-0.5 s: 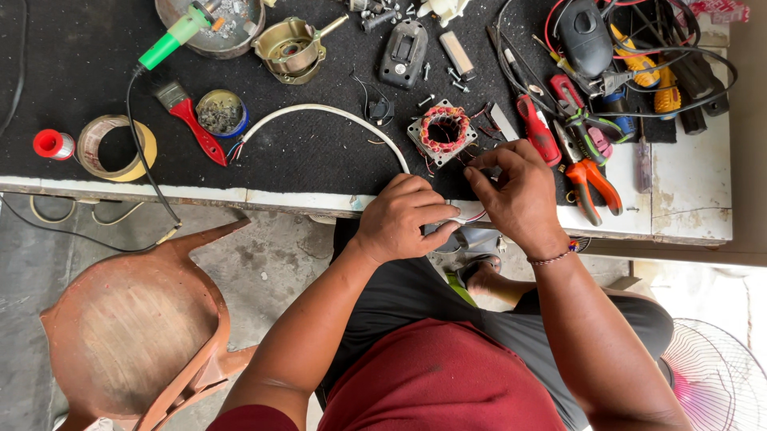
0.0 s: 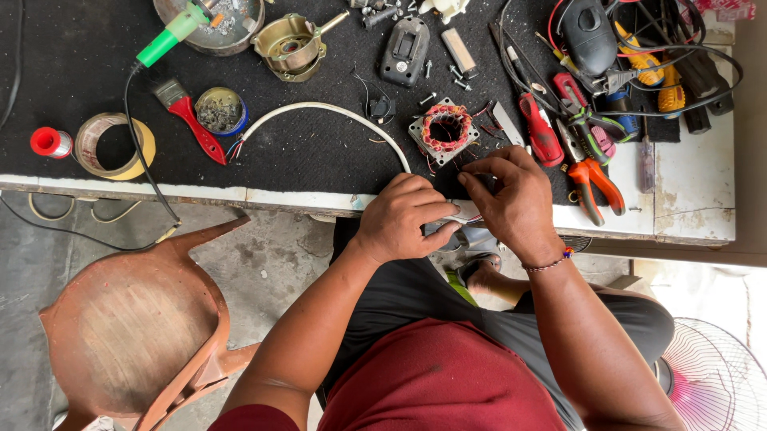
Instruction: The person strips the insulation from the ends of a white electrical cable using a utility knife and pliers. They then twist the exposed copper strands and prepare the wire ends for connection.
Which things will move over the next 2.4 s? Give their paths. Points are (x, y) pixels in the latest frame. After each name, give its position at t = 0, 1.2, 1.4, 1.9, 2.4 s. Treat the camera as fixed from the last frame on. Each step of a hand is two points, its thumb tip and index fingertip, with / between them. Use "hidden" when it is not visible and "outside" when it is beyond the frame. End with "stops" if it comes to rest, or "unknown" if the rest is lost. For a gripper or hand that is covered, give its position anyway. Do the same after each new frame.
left hand: (456, 221)/(459, 212) (456, 169)/(464, 161) (453, 167)/(458, 159) (453, 161)/(457, 153) (451, 161)/(453, 152)
right hand: (464, 177)/(467, 168) (475, 175)/(477, 163) (477, 171)/(479, 158) stops

